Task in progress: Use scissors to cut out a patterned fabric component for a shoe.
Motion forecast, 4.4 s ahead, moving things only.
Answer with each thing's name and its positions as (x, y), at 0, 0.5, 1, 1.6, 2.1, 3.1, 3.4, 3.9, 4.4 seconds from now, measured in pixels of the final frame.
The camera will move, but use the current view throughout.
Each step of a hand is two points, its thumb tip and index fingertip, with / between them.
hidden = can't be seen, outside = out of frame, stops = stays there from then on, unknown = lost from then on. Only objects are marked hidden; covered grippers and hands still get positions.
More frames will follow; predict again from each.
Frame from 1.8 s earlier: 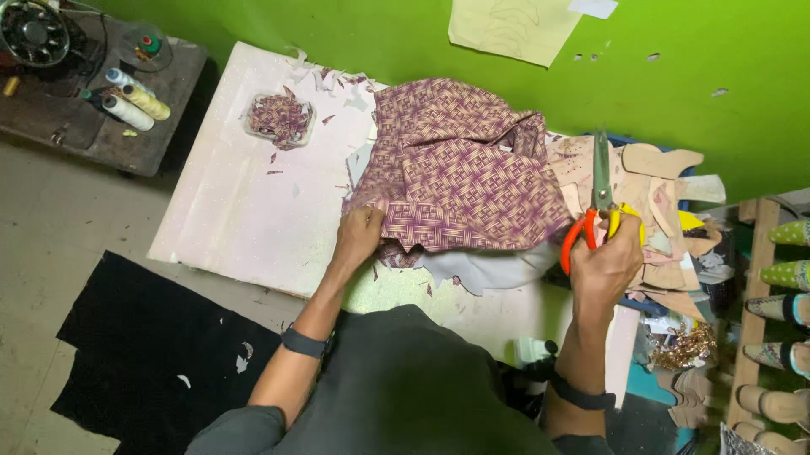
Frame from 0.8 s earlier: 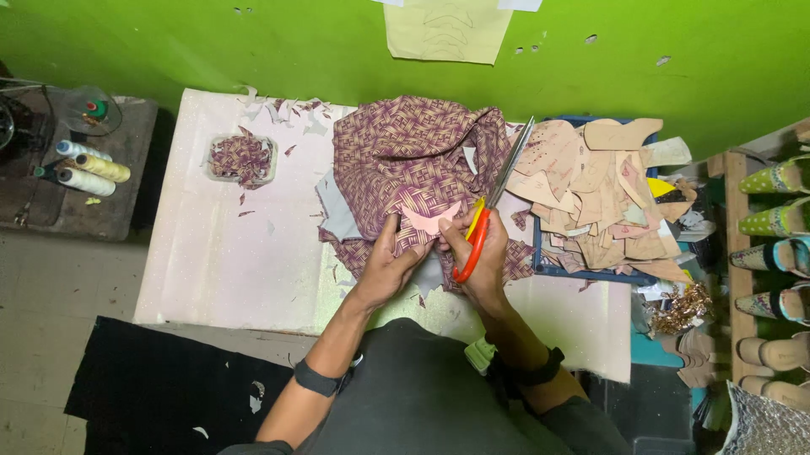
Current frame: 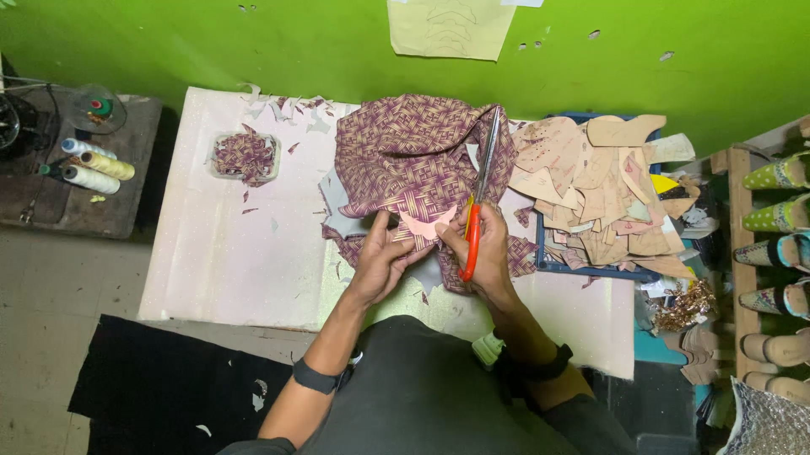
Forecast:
scissors with orange and yellow handles: (478, 198) (478, 201) (462, 210) (513, 198) (523, 202) (516, 210) (513, 208) (511, 208) (498, 225)
pink pattern template: (425, 226) (425, 225) (416, 223) (419, 221) (427, 222) (421, 229) (419, 227) (417, 228) (405, 221)
left hand: (411, 239)/(406, 201) (416, 240)/(403, 203) (408, 226)/(400, 200) (415, 228)/(396, 193) (400, 222)/(415, 208) (422, 233)/(421, 219) (420, 231)/(407, 214) (423, 236)/(407, 211) (412, 227)/(398, 197)
right hand: (440, 226)/(461, 220) (440, 226)/(456, 225) (435, 226)/(450, 229) (450, 222)/(478, 207) (456, 217)/(486, 205) (448, 224)/(480, 214) (447, 224)/(478, 216) (447, 225)/(479, 217) (462, 243)/(479, 241)

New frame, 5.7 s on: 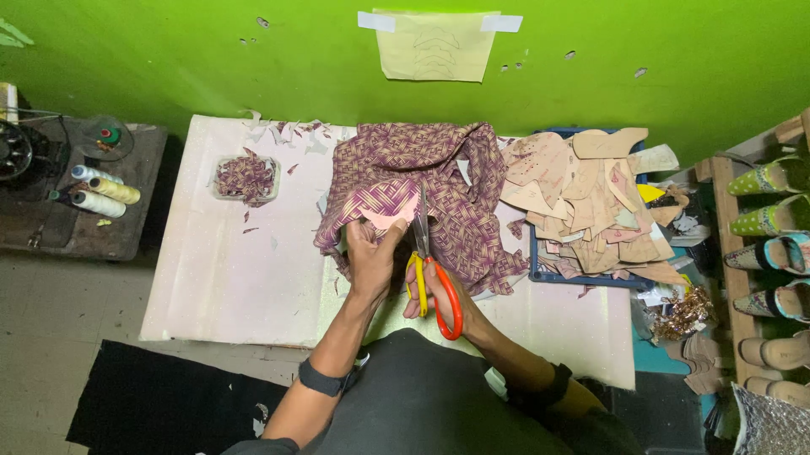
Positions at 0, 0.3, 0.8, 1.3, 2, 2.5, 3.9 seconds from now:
scissors with orange and yellow handles: (424, 257) (423, 260) (429, 259) (431, 260) (431, 264) (442, 269) (469, 281)
purple patterned fabric: (424, 190) (424, 190) (423, 191) (422, 191) (421, 193) (414, 193) (408, 197)
pink pattern template: (391, 219) (387, 217) (392, 219) (394, 220) (391, 221) (382, 226) (402, 258)
left hand: (402, 222)/(382, 205) (397, 221)/(377, 204) (401, 222)/(383, 213) (404, 224)/(386, 214) (400, 223)/(381, 207) (387, 232)/(372, 200) (402, 266)/(392, 237)
right hand: (433, 262)/(411, 278) (432, 266)/(410, 286) (436, 267)/(419, 288) (440, 271)/(421, 291) (442, 282)/(426, 299) (464, 286)/(444, 303) (511, 304)/(488, 313)

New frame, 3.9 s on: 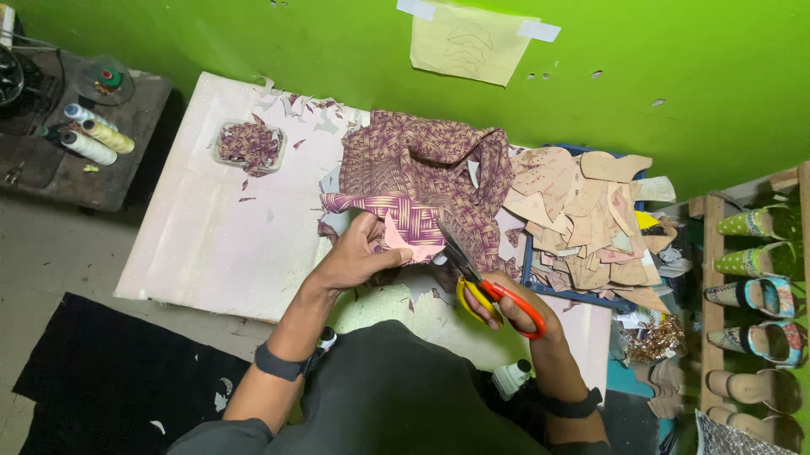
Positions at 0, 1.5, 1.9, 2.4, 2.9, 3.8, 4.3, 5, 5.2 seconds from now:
scissors with orange and yellow handles: (473, 278) (458, 299) (459, 301) (459, 296) (457, 293) (445, 274) stops
pink pattern template: (408, 246) (411, 267) (418, 272) (421, 270) (428, 268) (432, 247) (438, 252) (431, 252) (428, 260)
left hand: (407, 255)/(400, 225) (404, 277)/(407, 249) (409, 286)/(409, 256) (413, 284)/(405, 254) (427, 284)/(438, 244) (432, 262)/(439, 232) (440, 267)/(441, 226) (431, 269)/(437, 216) (423, 277)/(429, 220)
right hand: (515, 305)/(486, 314) (505, 344)/(461, 317) (509, 349)/(465, 317) (502, 353)/(465, 313) (479, 335)/(440, 296) (488, 310)/(445, 304) (462, 308)/(448, 304) (487, 316)/(445, 311) (494, 310)/(447, 307)

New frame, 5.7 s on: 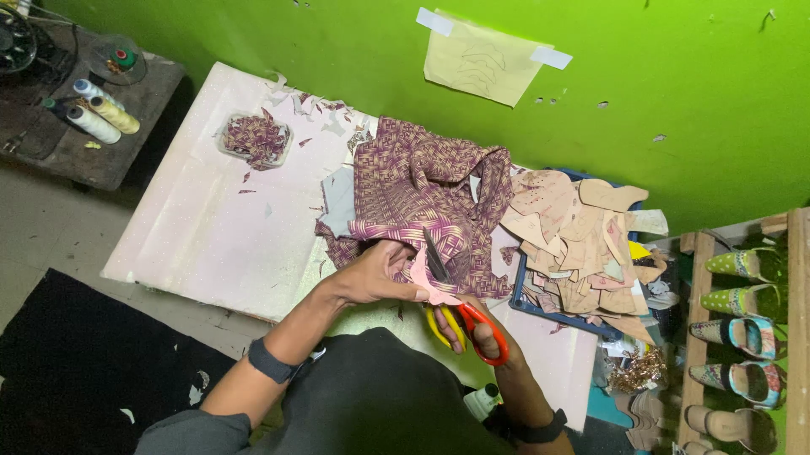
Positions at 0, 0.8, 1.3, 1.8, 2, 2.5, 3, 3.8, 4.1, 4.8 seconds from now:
scissors with orange and yellow handles: (451, 293) (451, 296) (424, 293) (410, 256) (388, 243) (289, 229) (243, 232) (269, 216) (234, 192) (245, 185)
purple patterned fabric: (428, 203) (433, 202) (433, 206) (419, 219) stops
pink pattern template: (427, 282) (405, 303) (386, 303) (309, 298) (282, 283) (211, 263) (161, 256) (180, 228) (152, 213) (151, 176)
left hand: (420, 297)/(428, 242) (395, 312)/(380, 281) (369, 312)/(379, 307) (305, 314)/(311, 266) (285, 297)/(264, 235) (208, 281)/(192, 232) (142, 249)/(147, 234) (154, 236)/(152, 223) (154, 218)/(154, 210) (146, 185)/(144, 166)
right hand: (491, 333)/(442, 327) (507, 325)/(465, 324) (486, 314)/(452, 317) (411, 305)/(404, 298) (355, 289)/(369, 279) (243, 256)/(264, 248) (194, 250)/(215, 255) (222, 228)/(238, 233) (181, 218)/(202, 212) (191, 184)/(211, 188)

